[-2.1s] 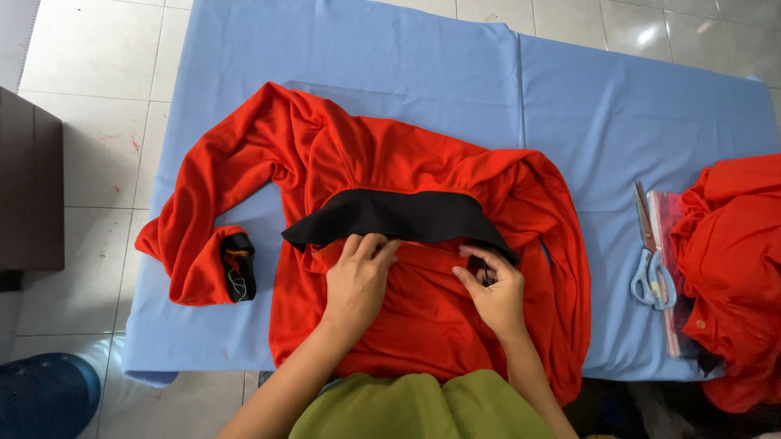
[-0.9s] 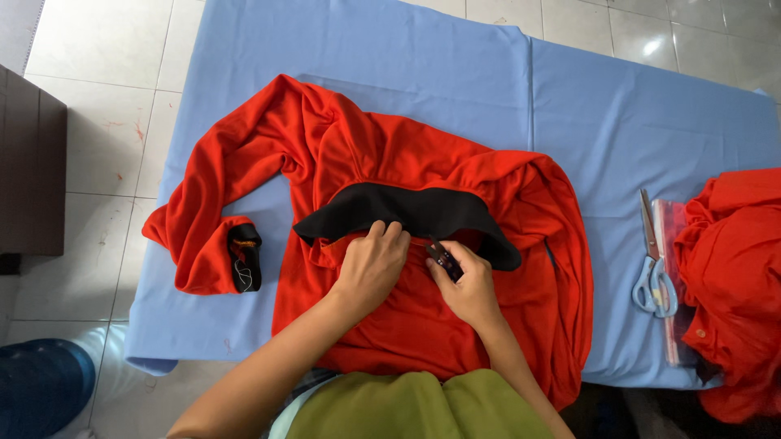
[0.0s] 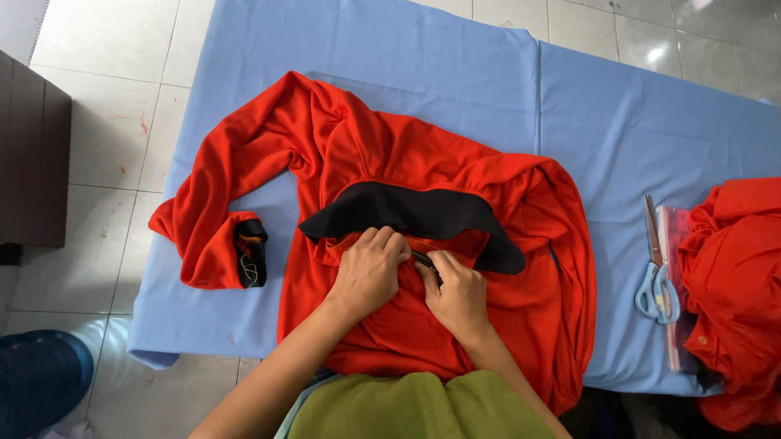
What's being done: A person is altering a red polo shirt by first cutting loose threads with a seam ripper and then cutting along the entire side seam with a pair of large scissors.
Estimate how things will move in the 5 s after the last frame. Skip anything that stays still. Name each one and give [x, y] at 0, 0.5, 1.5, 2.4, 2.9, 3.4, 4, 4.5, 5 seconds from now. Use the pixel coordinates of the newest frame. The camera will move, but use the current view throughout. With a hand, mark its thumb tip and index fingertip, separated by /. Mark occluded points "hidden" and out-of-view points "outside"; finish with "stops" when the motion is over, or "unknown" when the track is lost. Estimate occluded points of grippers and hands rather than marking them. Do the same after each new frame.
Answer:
red polo shirt with black collar: [425, 262] [413, 263] [400, 263] [403, 258] [400, 261] [389, 258] [394, 253] stops
small black thread snips: [425, 262] [458, 260] [408, 255] [374, 258] [382, 255] [344, 254] [348, 248] [347, 255] [331, 264]
left hand: [409, 258]/[398, 263] [167, 269]/[197, 280] [358, 254]/[352, 260] [355, 259]/[348, 265] [331, 260]/[334, 267] [286, 261]/[298, 267] [318, 269]/[311, 264] [308, 270]/[308, 273] [307, 269]/[306, 272]
right hand: [421, 270]/[428, 273] [445, 263]/[446, 271] [391, 257]/[392, 247] [371, 270]/[375, 262] [374, 261]/[381, 261] [329, 266]/[335, 260] [332, 259]/[333, 258] [327, 265]/[335, 258] [327, 278]/[337, 271]

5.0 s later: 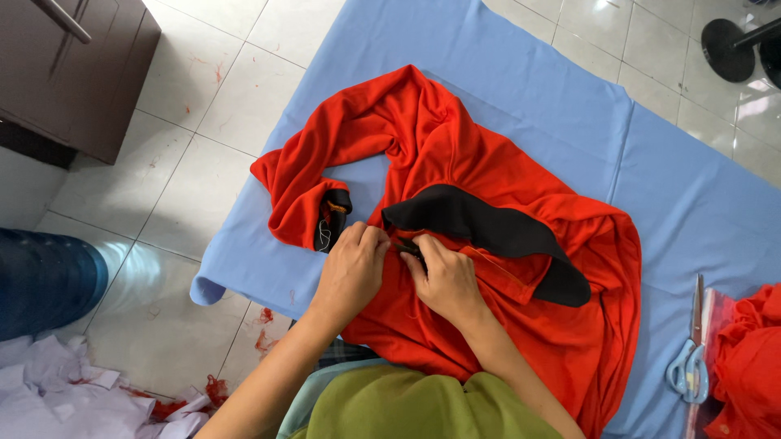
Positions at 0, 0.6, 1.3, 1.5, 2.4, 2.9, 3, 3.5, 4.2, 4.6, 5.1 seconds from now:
red polo shirt with black collar: [470, 259] [471, 258] [470, 257] [469, 254] [471, 254] [463, 259] [463, 259] [467, 266] [486, 251] [487, 248] [493, 244]
small black thread snips: [411, 250] [411, 245] [430, 233] [463, 257] [446, 249] [523, 263] [574, 278] [580, 278] [666, 187] [591, 192] [548, 185]
left hand: [385, 249]/[383, 251] [378, 242]/[379, 248] [382, 233]/[389, 240] [393, 232]/[399, 238] [419, 243]/[421, 254] [299, 248]/[315, 259] [150, 268]/[191, 276] [322, 260]/[314, 239] [473, 187]/[477, 155] [464, 204]/[473, 152] [505, 157]/[491, 126]
right hand: [405, 262]/[415, 259] [406, 256]/[415, 257] [410, 238]/[421, 239] [433, 251]/[440, 268] [434, 256]/[442, 258] [530, 249]/[518, 252] [591, 259]/[577, 261] [554, 277]/[566, 291] [630, 178]/[640, 171] [568, 172]/[576, 168] [519, 170]/[520, 169]

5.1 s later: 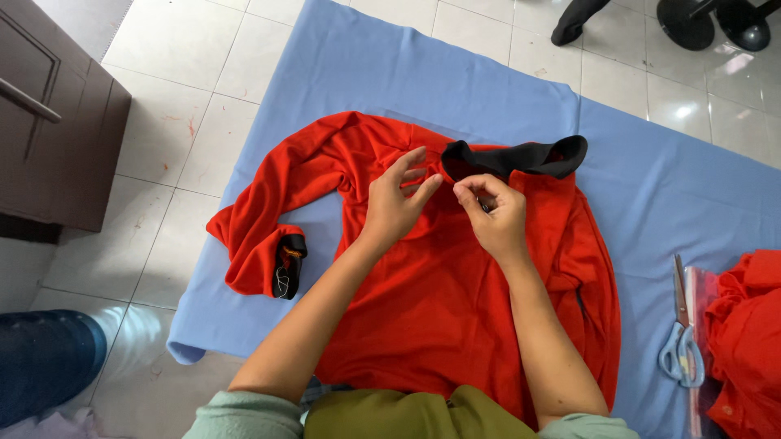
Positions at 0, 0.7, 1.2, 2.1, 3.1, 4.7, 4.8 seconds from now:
small black thread snips: [486, 204] [464, 175] [446, 202] [440, 207] [453, 245] [466, 299] [428, 338]
left hand: [439, 184]/[424, 155] [429, 173]/[431, 169] [431, 174]/[435, 173] [432, 174]/[432, 175] [211, 241]/[248, 257] outside [190, 359]/[183, 347]
right hand: [456, 193]/[457, 192] [440, 173]/[442, 167] [450, 190]/[430, 199] [442, 186]/[428, 196] [443, 236]/[440, 253] [430, 311]/[431, 304] [399, 347]/[400, 337]

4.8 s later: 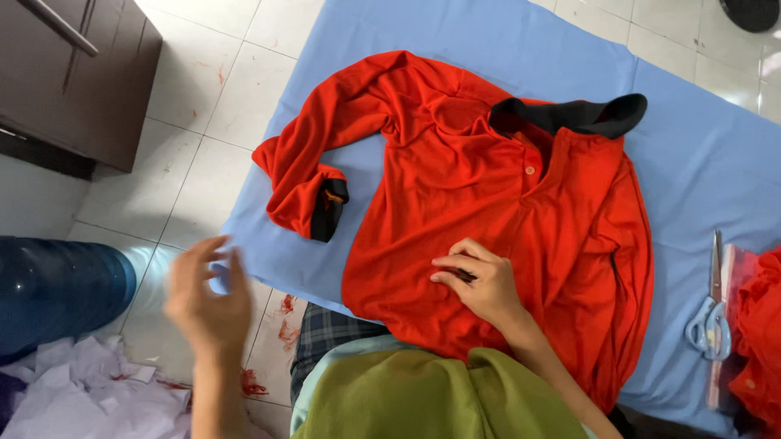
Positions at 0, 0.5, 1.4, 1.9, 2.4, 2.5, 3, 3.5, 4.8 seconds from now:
red polo shirt with black collar: [482, 213] [482, 213] [507, 221] [578, 149] [559, 154] [563, 153] [557, 149] [550, 143] [543, 139]
small black thread snips: [465, 274] [562, 345] [663, 227] outside [637, 301] [638, 312] [563, 273] [644, 285] [759, 245]
left hand: [238, 267]/[234, 253] [328, 316]/[340, 319] [416, 166]/[403, 170] [468, 27]/outside [466, 204]/[464, 204] [435, 190]/[435, 190] [356, 202]/[352, 180] [349, 162]/[361, 174] [358, 161]/[345, 152]
right hand: [435, 281]/[437, 272] [533, 349]/[543, 364] [642, 223]/[648, 233] outside [613, 297]/[623, 316] [613, 310]/[617, 325] [534, 292]/[548, 255] [615, 268]/[612, 256] [726, 230]/[730, 230]

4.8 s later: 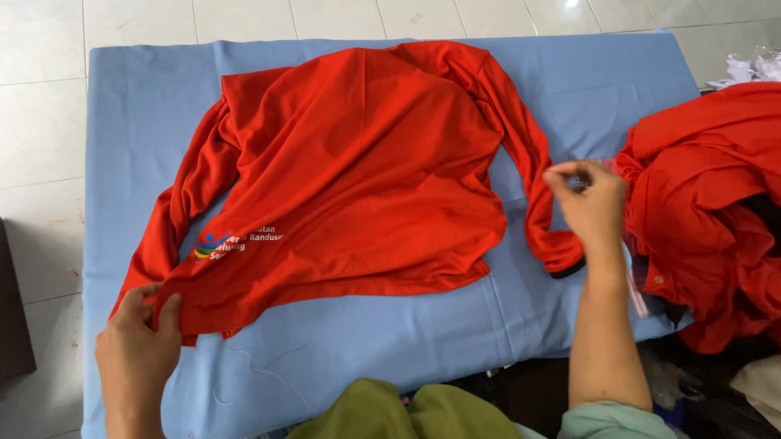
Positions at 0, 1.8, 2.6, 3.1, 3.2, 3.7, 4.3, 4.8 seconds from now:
red polo shirt with black collar: [354, 183] [346, 182] [355, 181] [332, 182] [332, 182] [319, 201] [308, 202] [307, 203]
small black thread snips: [578, 185] [606, 175] [575, 224] [397, 286] [341, 336] [247, 338] [258, 357] [253, 331]
left hand: [177, 306]/[165, 300] [163, 405]/[177, 402] [201, 306]/[203, 283] [231, 370]/[189, 358] [233, 375]/[215, 375] [244, 412]/[219, 405] outside [134, 435]/[97, 428]
right hand: [548, 184]/[552, 182] [578, 180]/[590, 167] [586, 190]/[585, 197] [377, 294]/[374, 287] [320, 344]/[313, 341] [224, 360]/[218, 334] [238, 364]/[233, 364] [240, 347]/[207, 323]

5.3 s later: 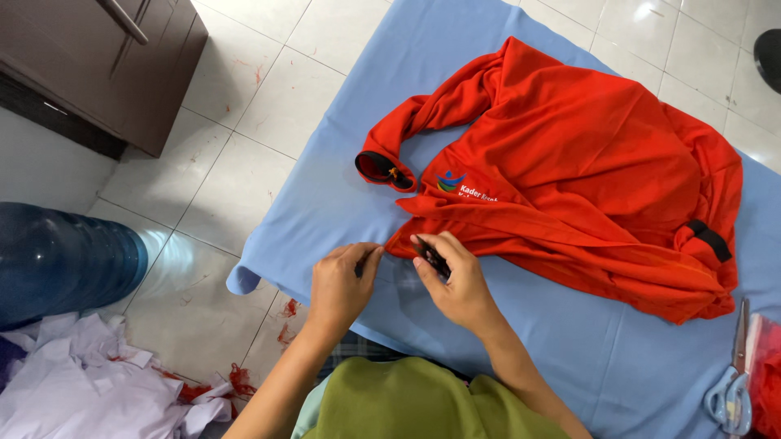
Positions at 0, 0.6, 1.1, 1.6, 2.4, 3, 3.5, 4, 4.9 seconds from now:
small black thread snips: [433, 260] [395, 253] [403, 259] [387, 289] [456, 200] [463, 193] [437, 210] [430, 192] [463, 179]
left hand: [379, 255]/[379, 258] [375, 255]/[375, 261] [341, 249]/[348, 258] [65, 291]/[35, 287] [409, 199]/[411, 200] [416, 193]/[412, 195] [414, 193]/[413, 189] [415, 192]/[415, 189] [364, 221]/[368, 223]
right hand: [417, 265]/[414, 244] [399, 267]/[401, 262] [399, 271]/[403, 267] [400, 301]/[387, 294] [432, 200]/[432, 211] [445, 190]/[441, 209] [418, 209]/[422, 208] [427, 198]/[432, 196] [446, 186]/[444, 182]

